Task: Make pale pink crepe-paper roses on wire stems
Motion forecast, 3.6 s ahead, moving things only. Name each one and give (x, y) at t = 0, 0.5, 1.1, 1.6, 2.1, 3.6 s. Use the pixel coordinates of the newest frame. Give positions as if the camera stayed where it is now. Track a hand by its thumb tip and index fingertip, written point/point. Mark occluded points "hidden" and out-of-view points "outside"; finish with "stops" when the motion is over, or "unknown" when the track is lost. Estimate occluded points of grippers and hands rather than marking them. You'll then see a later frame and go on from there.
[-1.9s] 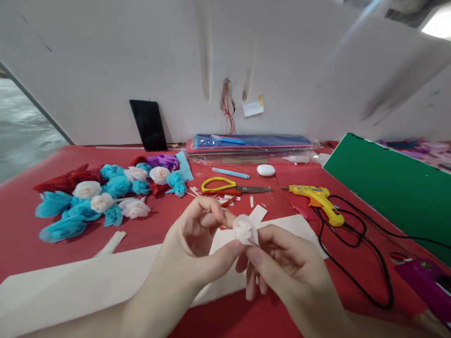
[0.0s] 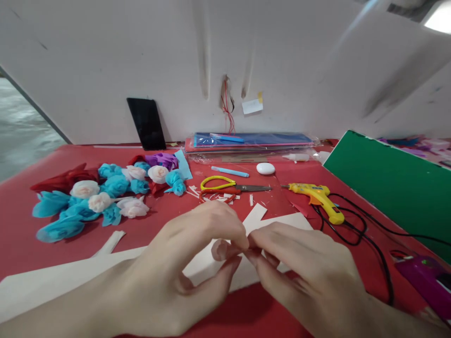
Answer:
pale pink crepe-paper rose: (223, 250) (227, 245) (231, 240) (238, 226) (240, 224) (242, 239)
left hand: (230, 251)/(254, 258) (234, 242)/(249, 250) (232, 235)/(246, 239) (234, 229)/(242, 212) (225, 215)/(231, 230) (228, 235)/(235, 255)
right hand: (258, 238)/(249, 264) (254, 239)/(242, 256) (260, 240)/(235, 253) (245, 231)/(241, 255) (239, 234)/(249, 259) (261, 245)/(246, 258)

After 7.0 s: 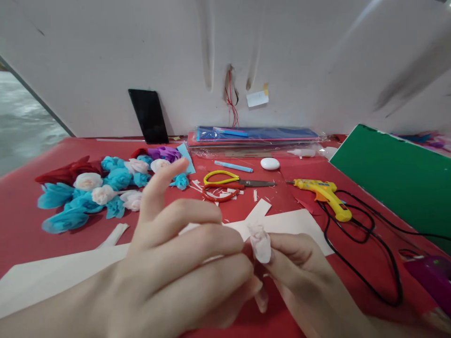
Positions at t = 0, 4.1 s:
pale pink crepe-paper rose: (260, 243) (247, 248)
right hand: (238, 240)/(263, 302) (240, 260)/(243, 293)

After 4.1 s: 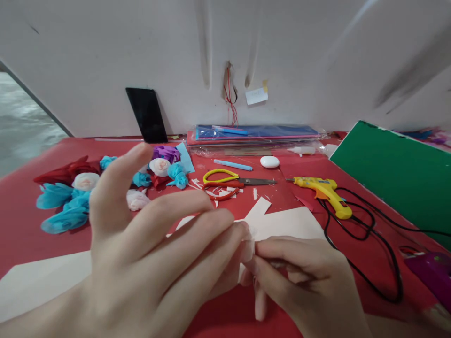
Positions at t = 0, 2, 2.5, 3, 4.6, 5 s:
pale pink crepe-paper rose: (246, 246) (251, 245) (248, 244) (261, 230) (239, 290) (237, 294)
right hand: (239, 258)/(242, 291) (230, 263)/(258, 290) (227, 265)/(251, 286) (249, 230)/(250, 262) (250, 290)/(228, 332) (242, 291)/(225, 323)

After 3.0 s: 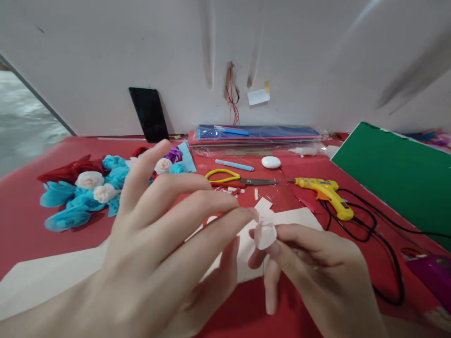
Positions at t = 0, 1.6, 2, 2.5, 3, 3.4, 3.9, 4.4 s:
pale pink crepe-paper rose: (264, 231) (242, 290) (239, 294) (230, 301) (237, 289) (236, 301) (234, 298) (237, 303)
left hand: (227, 224)/(249, 224) (225, 248)/(233, 296) (221, 276)/(225, 305) (214, 283)/(218, 320) (244, 274)/(235, 276) (220, 257)/(230, 296) (242, 264)/(234, 288) (241, 288)/(235, 302)
right hand: (251, 230)/(253, 262) (253, 290)/(231, 331) (245, 291)/(228, 322) (231, 301)/(225, 326) (256, 271)/(235, 315) (238, 277)/(242, 320) (208, 310)/(204, 324) (244, 276)/(244, 329)

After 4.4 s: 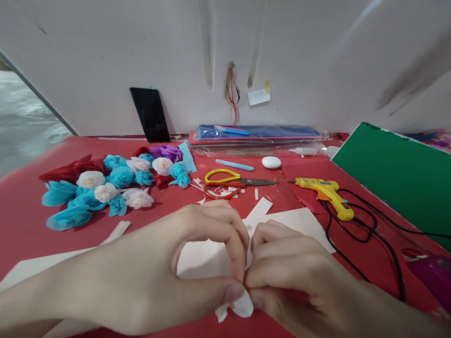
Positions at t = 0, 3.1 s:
pale pink crepe-paper rose: (237, 302) (252, 243)
right hand: (244, 276)/(243, 328) (234, 254)/(225, 296)

